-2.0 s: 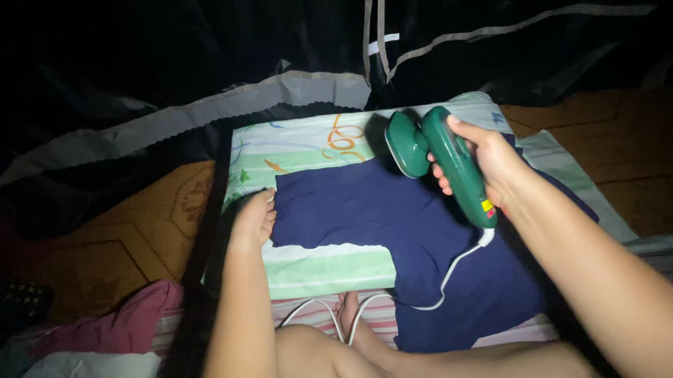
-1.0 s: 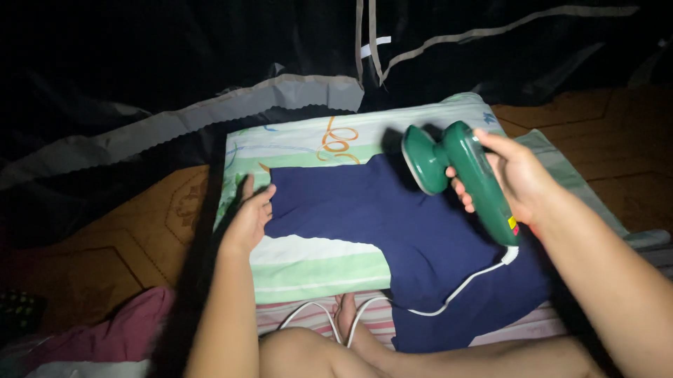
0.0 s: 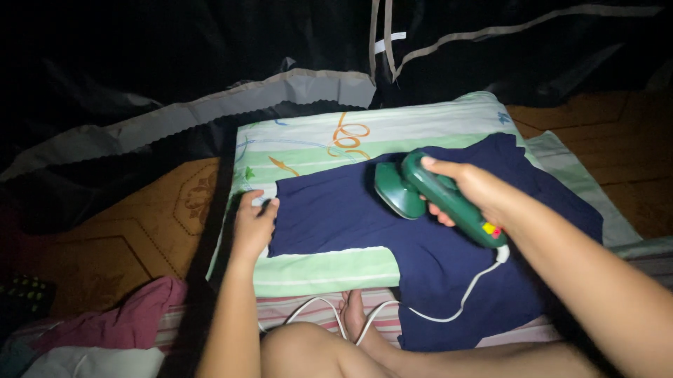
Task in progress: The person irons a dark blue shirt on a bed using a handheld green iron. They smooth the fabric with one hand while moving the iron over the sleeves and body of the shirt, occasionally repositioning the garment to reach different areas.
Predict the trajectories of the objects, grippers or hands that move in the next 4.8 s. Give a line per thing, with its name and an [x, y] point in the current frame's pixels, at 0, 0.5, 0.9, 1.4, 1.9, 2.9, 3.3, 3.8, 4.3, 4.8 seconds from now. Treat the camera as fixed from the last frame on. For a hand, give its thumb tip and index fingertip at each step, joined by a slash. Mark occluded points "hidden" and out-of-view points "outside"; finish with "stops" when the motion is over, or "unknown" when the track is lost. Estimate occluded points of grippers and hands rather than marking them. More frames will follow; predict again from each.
green handheld iron: [429, 190] [439, 164] [411, 181] [401, 173] [412, 167] [406, 134] [415, 144] [396, 196] [355, 195] [362, 197]
dark blue shirt: [447, 233] [442, 228] [442, 230] [443, 230] [442, 229] [441, 227] [441, 228] [441, 232] [448, 212] [452, 215]
left hand: [279, 203]/[265, 193] [290, 218]/[292, 177] [270, 194]/[280, 174] [264, 183]/[278, 170] [265, 185]/[276, 170] [266, 184]/[279, 171] [264, 184]/[277, 171] [287, 207]/[281, 174] [283, 202]/[269, 167] [289, 234]/[256, 214]
right hand: [426, 160]/[425, 197] [450, 122]/[431, 167] [417, 145]/[401, 186] [412, 129]/[387, 174] [413, 127]/[402, 171] [395, 95]/[395, 139] [402, 107]/[403, 151] [388, 209]/[397, 199] [353, 204]/[362, 183] [357, 205]/[371, 186]

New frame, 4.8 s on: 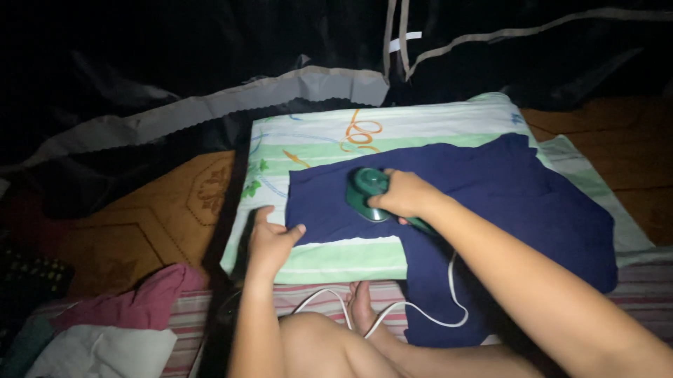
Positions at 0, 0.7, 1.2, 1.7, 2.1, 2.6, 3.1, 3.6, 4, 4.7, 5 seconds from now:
green handheld iron: [374, 194] [349, 195] [336, 198] [363, 188] [326, 198] [309, 186] [354, 201] [309, 207] [353, 186] [371, 175] [311, 201]
dark blue shirt: [463, 215] [458, 216] [459, 215] [460, 211] [455, 214] [452, 213] [453, 222] [448, 209] [437, 218] [437, 220] [442, 212]
left hand: [301, 229]/[270, 209] [281, 230]/[269, 210] [290, 236]/[276, 214] [300, 172]/[288, 171] [281, 164]/[277, 166] [284, 240]/[262, 217] [273, 241]/[256, 216] [263, 242]/[246, 219] [261, 236]/[249, 219] [258, 237]/[250, 222] [268, 204]/[263, 206]
right hand: [370, 202]/[383, 184] [345, 205]/[359, 191] [332, 213]/[347, 197] [354, 199]/[376, 187] [322, 207]/[345, 193] [304, 199]/[327, 188] [365, 218]/[362, 201] [318, 222]/[319, 203] [357, 202]/[359, 187] [367, 188]/[383, 188] [313, 213]/[334, 210]

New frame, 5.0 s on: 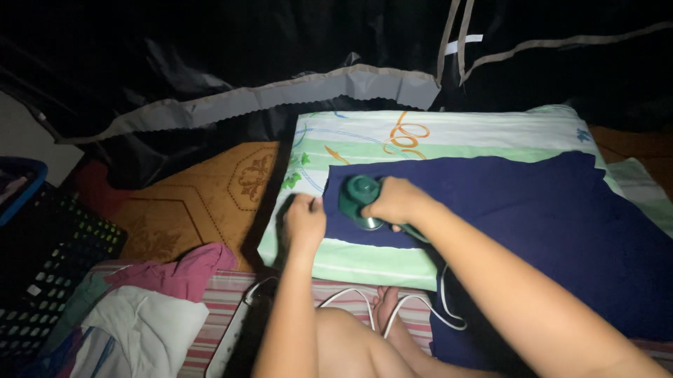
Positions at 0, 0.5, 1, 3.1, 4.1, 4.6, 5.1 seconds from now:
green handheld iron: [364, 201] [387, 180] [420, 198] hidden [470, 224] [386, 209] [395, 228]
dark blue shirt: [503, 229] [506, 226] [525, 232] [563, 79] [502, 189] stops
left hand: [319, 199]/[314, 201] [330, 166]/[328, 167] [324, 166]/[322, 168] [293, 7]/outside [331, 230]/[320, 226] [409, 266]/[387, 268] [356, 242]/[360, 251]
right hand: [366, 213]/[385, 212] [383, 191]/[400, 199] [417, 210]/[432, 212] outside [474, 239]/[476, 215] [395, 220]/[398, 199] [408, 246]/[407, 230]

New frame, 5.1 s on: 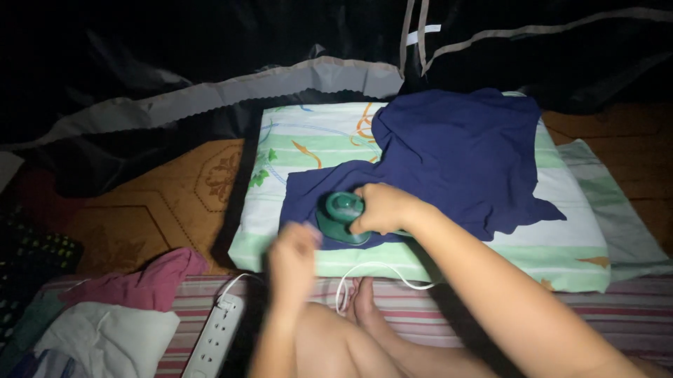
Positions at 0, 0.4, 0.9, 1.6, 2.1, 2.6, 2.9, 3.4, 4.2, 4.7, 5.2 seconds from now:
green handheld iron: [346, 215] [399, 203] [350, 204] [534, 213] [628, 205] [585, 200] [525, 209] [466, 224] [549, 231] [588, 121] [654, 203]
dark blue shirt: [442, 170] [444, 169] [437, 172] [433, 185] [442, 201] [442, 211] [438, 206] [451, 182] [450, 196] [450, 155] [461, 184]
left hand: [308, 231]/[312, 240] [299, 176]/[293, 178] [294, 193]/[268, 192] [282, 208]/[277, 210] [238, 215]/[245, 203] [310, 215]/[304, 211] [322, 226]/[317, 237] [294, 190]/[306, 177] [324, 235]/[322, 214] [297, 105]/[312, 101] [292, 209]/[299, 187]
right hand: [358, 232]/[359, 216] [401, 219]/[406, 205] [356, 222]/[359, 203] [528, 198]/[523, 210] [647, 191]/[622, 194] [578, 186]/[574, 194] [514, 210]/[516, 212] [458, 241]/[475, 228] [534, 223]/[537, 227] [594, 98]/[586, 108] [649, 195]/[634, 196]

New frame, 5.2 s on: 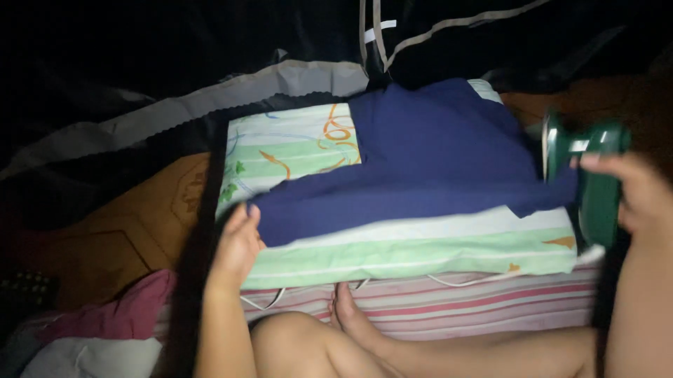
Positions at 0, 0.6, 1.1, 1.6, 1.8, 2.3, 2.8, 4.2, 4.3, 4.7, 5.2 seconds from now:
green handheld iron: [593, 168] [481, 199] [383, 219] [334, 227] [377, 219] [286, 235] [394, 200] [292, 225] [273, 228] [280, 238] [350, 215]
dark blue shirt: [421, 168] [413, 183] [421, 180] [429, 180] [428, 175] [427, 183] [424, 169] [422, 179] [420, 180] [421, 180] [420, 171]
left hand: [250, 210]/[258, 187] [282, 245]/[273, 242] [270, 243]/[267, 247] [274, 246]/[267, 257] [275, 247]/[267, 257] [264, 247]/[261, 254] [262, 249]/[261, 254] [269, 267]/[242, 247] [271, 272]/[239, 249] [270, 278]/[238, 252] [272, 280]/[243, 254]
right hand: [588, 161]/[577, 163] [471, 210]/[475, 195] [390, 238]/[394, 217] [346, 247]/[348, 221] [391, 240]/[390, 217] [299, 257]/[305, 228] [397, 217]/[405, 199] [303, 244]/[311, 215] [283, 247]/[293, 217] [294, 257]/[296, 229] [368, 230]/[362, 210]

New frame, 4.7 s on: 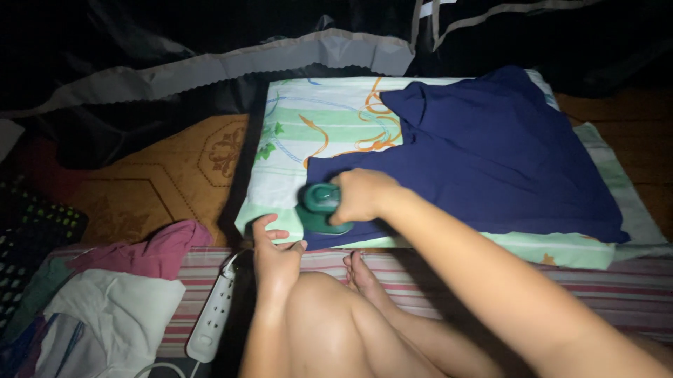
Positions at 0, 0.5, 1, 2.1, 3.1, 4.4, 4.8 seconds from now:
green handheld iron: [323, 206] [394, 193] [339, 203] [445, 199] [496, 208] [508, 193] [538, 177]
dark blue shirt: [470, 168] [471, 159] [475, 168] [471, 162] [461, 170] stops
left hand: [304, 245]/[275, 216] [306, 247]/[280, 218] [306, 249]/[280, 220] [325, 235]/[324, 212] [307, 245]/[300, 211] [323, 196]/[312, 172] [317, 188]/[322, 166]
right hand: [337, 226]/[338, 200] [412, 210]/[405, 190] [359, 222]/[356, 199] [463, 220]/[455, 200] [515, 230]/[502, 207] [505, 198]/[509, 202] [530, 178]/[520, 180]

